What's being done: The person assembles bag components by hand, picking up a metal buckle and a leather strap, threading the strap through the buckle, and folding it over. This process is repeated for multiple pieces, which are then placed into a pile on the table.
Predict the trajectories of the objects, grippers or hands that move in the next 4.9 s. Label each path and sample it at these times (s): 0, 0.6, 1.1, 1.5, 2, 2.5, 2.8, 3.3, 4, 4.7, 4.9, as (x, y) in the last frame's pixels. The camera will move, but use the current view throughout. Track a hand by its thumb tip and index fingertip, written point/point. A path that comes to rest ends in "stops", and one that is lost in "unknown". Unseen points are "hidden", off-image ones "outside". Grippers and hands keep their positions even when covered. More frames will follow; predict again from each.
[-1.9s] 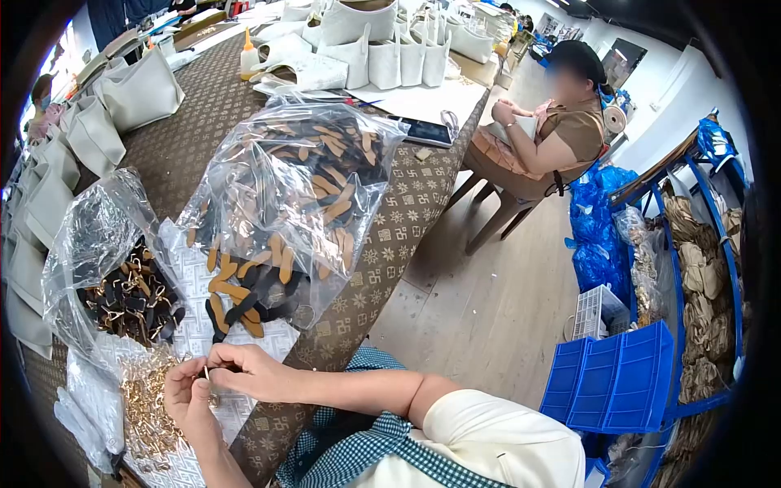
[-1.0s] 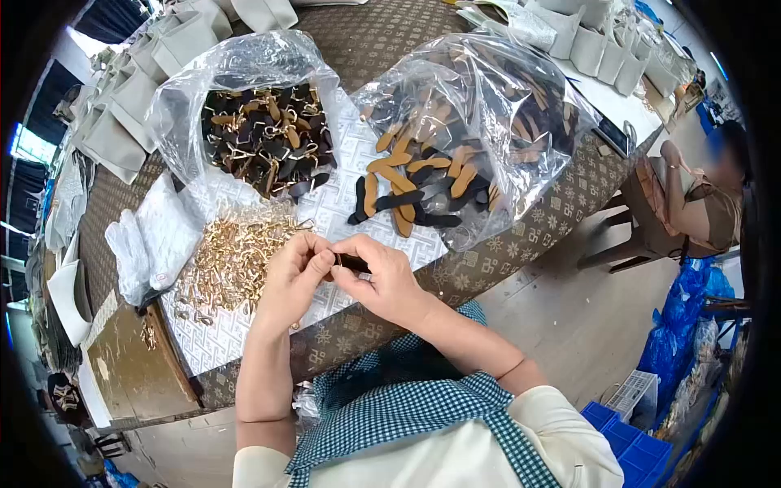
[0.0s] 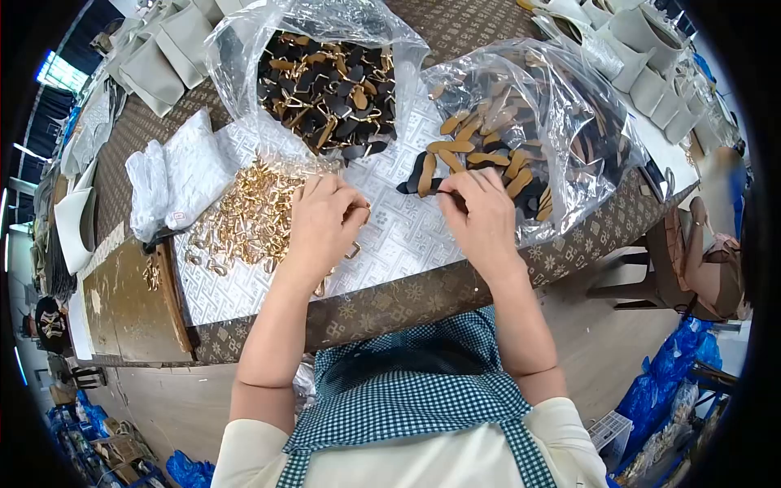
black leather strap: (449, 194) (397, 228) (415, 251) (412, 248) hidden hidden hidden hidden hidden hidden hidden
gold metal buckle: hidden (395, 227) (397, 244) (403, 243) hidden hidden hidden hidden hidden hidden hidden
black leather strap: hidden hidden hidden hidden hidden (442, 184) (386, 231) (399, 231) (408, 247) (399, 212) (324, 133)
gold metal buckle: hidden hidden hidden hidden hidden (362, 213) (374, 217) (387, 229) (401, 242) (387, 211) hidden
left hand: (364, 213)/(356, 207) (382, 226)/(383, 218) (394, 244)/(387, 248) (386, 237)/(382, 240) (315, 146)/(297, 114) (355, 216)/(352, 205) (365, 211)/(369, 205) (379, 224)/(381, 225) (381, 240)/(379, 241) (362, 206)/(363, 208) (315, 149)/(306, 128)
right hand: (446, 200)/(449, 192) (408, 226)/(403, 219) (391, 259)/(401, 231) (397, 252)/(409, 236) (451, 165)/(460, 151) (441, 188)/(444, 182) (391, 234)/(390, 230) (397, 234)/(394, 214) (389, 251)/(405, 236) (402, 235)/(432, 191) (457, 192)/(474, 174)

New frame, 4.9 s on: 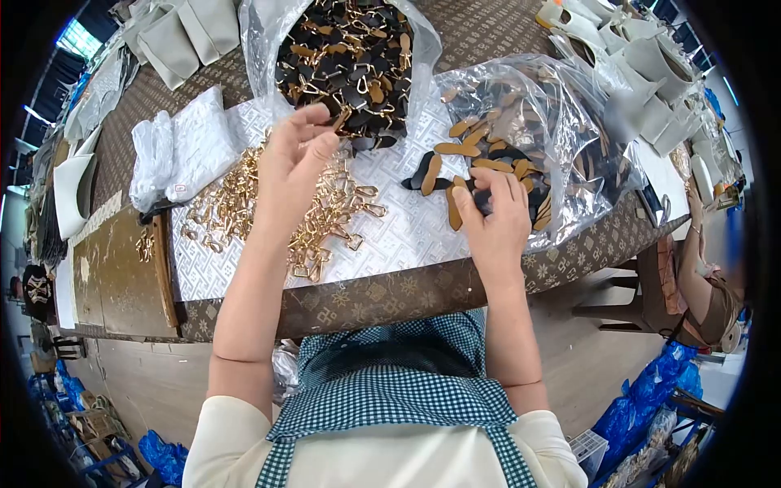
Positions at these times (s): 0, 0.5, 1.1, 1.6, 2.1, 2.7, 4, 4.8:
black leather strap: hidden (457, 188) (409, 207) (407, 214) (405, 226) (412, 220) hidden hidden
gold metal buckle: hidden hidden (384, 191) (390, 203) (393, 219) (404, 213) hidden hidden
black leather strap: hidden hidden hidden hidden hidden hidden (419, 180) (419, 220)
gold metal buckle: hidden hidden hidden hidden hidden hidden (389, 178) (398, 217)
left hand: (330, 133)/(323, 113) (352, 190)/(348, 184) (374, 190)/(380, 177) (389, 200)/(384, 192) (393, 206)/(383, 212) (389, 199)/(388, 204) (378, 178)/(375, 171) (397, 215)/(395, 214)
right hand: (462, 192)/(479, 176) (466, 203)/(471, 195) (407, 211)/(418, 198) (409, 215)/(415, 203) (383, 229)/(396, 207) (399, 216)/(408, 204) (426, 190)/(424, 176) (401, 228)/(405, 199)

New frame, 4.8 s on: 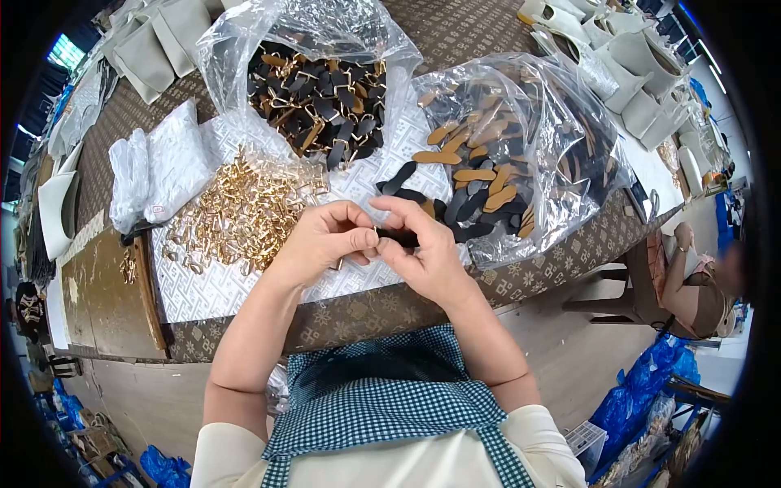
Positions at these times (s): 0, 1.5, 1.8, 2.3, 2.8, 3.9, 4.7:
black leather strap: hidden (397, 196) (375, 217) (386, 223) (379, 238) hidden hidden
gold metal buckle: hidden hidden (348, 204) (367, 219) (362, 232) hidden hidden
black leather strap: (398, 178) (398, 178) (398, 178) (398, 178) (398, 178) (394, 208) (373, 227)
left hand: (373, 233)/(371, 231) (313, 243)/(303, 227) (335, 208)/(331, 205) (358, 216)/(360, 215) (360, 223)/(355, 230) (325, 249)/(322, 229) (361, 240)/(357, 222)
right hand: (378, 247)/(381, 216) (400, 198)/(403, 191) (381, 222)/(379, 207) (378, 220)/(382, 209) (357, 245)/(369, 223) (396, 205)/(400, 197) (383, 224)/(379, 218)

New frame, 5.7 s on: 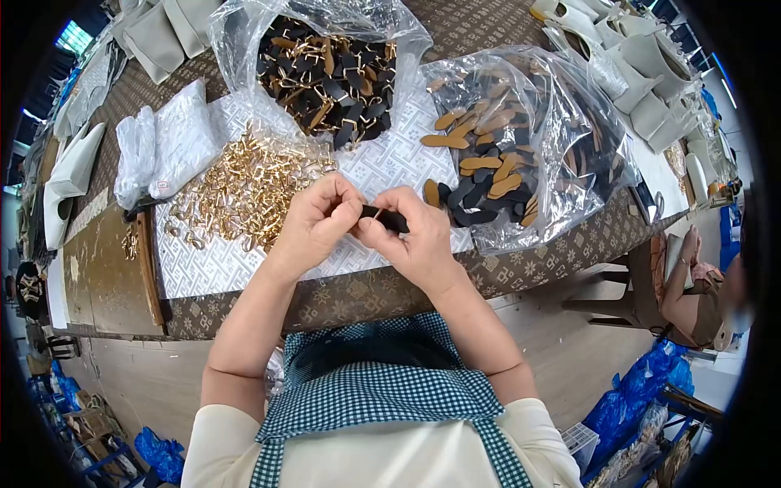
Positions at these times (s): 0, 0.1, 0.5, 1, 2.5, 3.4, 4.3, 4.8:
black leather strap: hidden hidden hidden (418, 193) (358, 204) (370, 224) hidden hidden
gold metal buckle: hidden hidden hidden hidden (352, 196) (355, 216) hidden hidden
left hand: (357, 200)/(354, 209) (352, 188)/(351, 197) (294, 116)/(293, 101) (312, 249)/(300, 243) (346, 202)/(338, 191) (345, 202)/(338, 212) (299, 229)/(292, 201) (309, 220)/(307, 215)
right hand: (364, 224)/(378, 205) (368, 219)/(380, 184) (426, 210)/(441, 195) (425, 194)/(425, 189) (368, 208)/(361, 193) (360, 226)/(362, 207) (420, 199)/(426, 181) (428, 220)/(427, 201)

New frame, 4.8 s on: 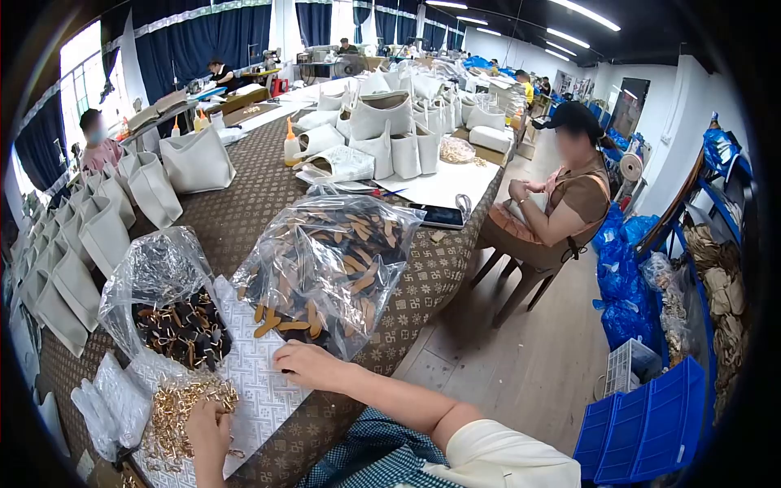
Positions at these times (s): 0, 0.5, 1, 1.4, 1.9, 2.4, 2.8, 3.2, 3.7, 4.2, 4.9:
black leather strap: (287, 370) (247, 368) (243, 388) (243, 390) (245, 383) (250, 392) (252, 393) (249, 389) (186, 355) hidden hidden
gold metal buckle: hidden (228, 387) (221, 391) (226, 392) (232, 385) (238, 393) (243, 392) (245, 389) hidden hidden hidden
black leather strap: hidden hidden hidden hidden hidden hidden hidden hidden (289, 362) (276, 363) (246, 386)
left hand: (225, 419)/(221, 417) (215, 375)/(221, 377) (194, 381)/(200, 376) (197, 386)/(196, 378) (221, 388)/(224, 383) (235, 393)/(230, 398) (232, 388)/(235, 393) (232, 385)/(233, 388) (195, 380)/(186, 367) (233, 396)/(223, 392) (229, 389)/(231, 383)
right hand: (287, 378)/(278, 368) (245, 375)/(244, 367) (246, 393)/(229, 382) (244, 392)/(236, 384) (244, 388)/(236, 379) (246, 398)/(232, 384) (243, 399)/(244, 387) (248, 390)/(244, 381) (281, 336)/(276, 329) (278, 366)/(279, 358) (241, 389)/(239, 381)

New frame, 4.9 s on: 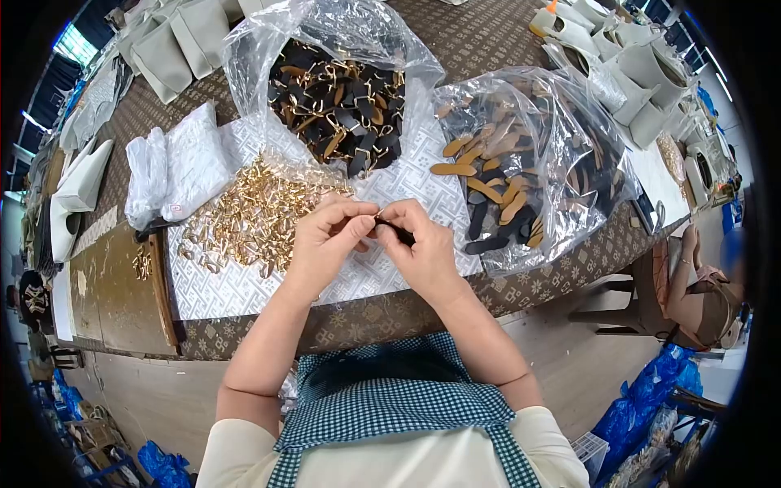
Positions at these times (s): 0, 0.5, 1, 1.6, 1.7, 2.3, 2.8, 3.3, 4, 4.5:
black leather strap: (395, 231) (390, 240) (393, 246) (391, 234) (382, 200) hidden hidden hidden hidden hidden
gold metal buckle: (376, 220) (372, 229) (377, 241) (382, 230) (385, 199) hidden hidden hidden hidden hidden
black leather strap: hidden hidden hidden hidden hidden (428, 190) (401, 222) (397, 226) (397, 234) (397, 239)
gold metal buckle: hidden hidden hidden hidden hidden (359, 219) (370, 203) (374, 214) (380, 228) (386, 234)
left hand: (368, 221)/(374, 213) (372, 230)/(366, 224) (374, 232)/(365, 240) (366, 218)/(360, 227) (356, 185)/(353, 195) (355, 232)/(342, 222) (356, 210)/(360, 204) (370, 220)/(376, 203) (372, 226)/(373, 225) (372, 232)/(369, 236)
right hand: (383, 228)/(388, 216) (375, 249)/(374, 220) (372, 252)/(380, 231) (376, 245)/(386, 213) (400, 223)/(408, 186) (428, 189)/(431, 187) (395, 223)/(395, 207) (392, 223)/(392, 210) (382, 241)/(381, 214) (386, 241)/(388, 225)

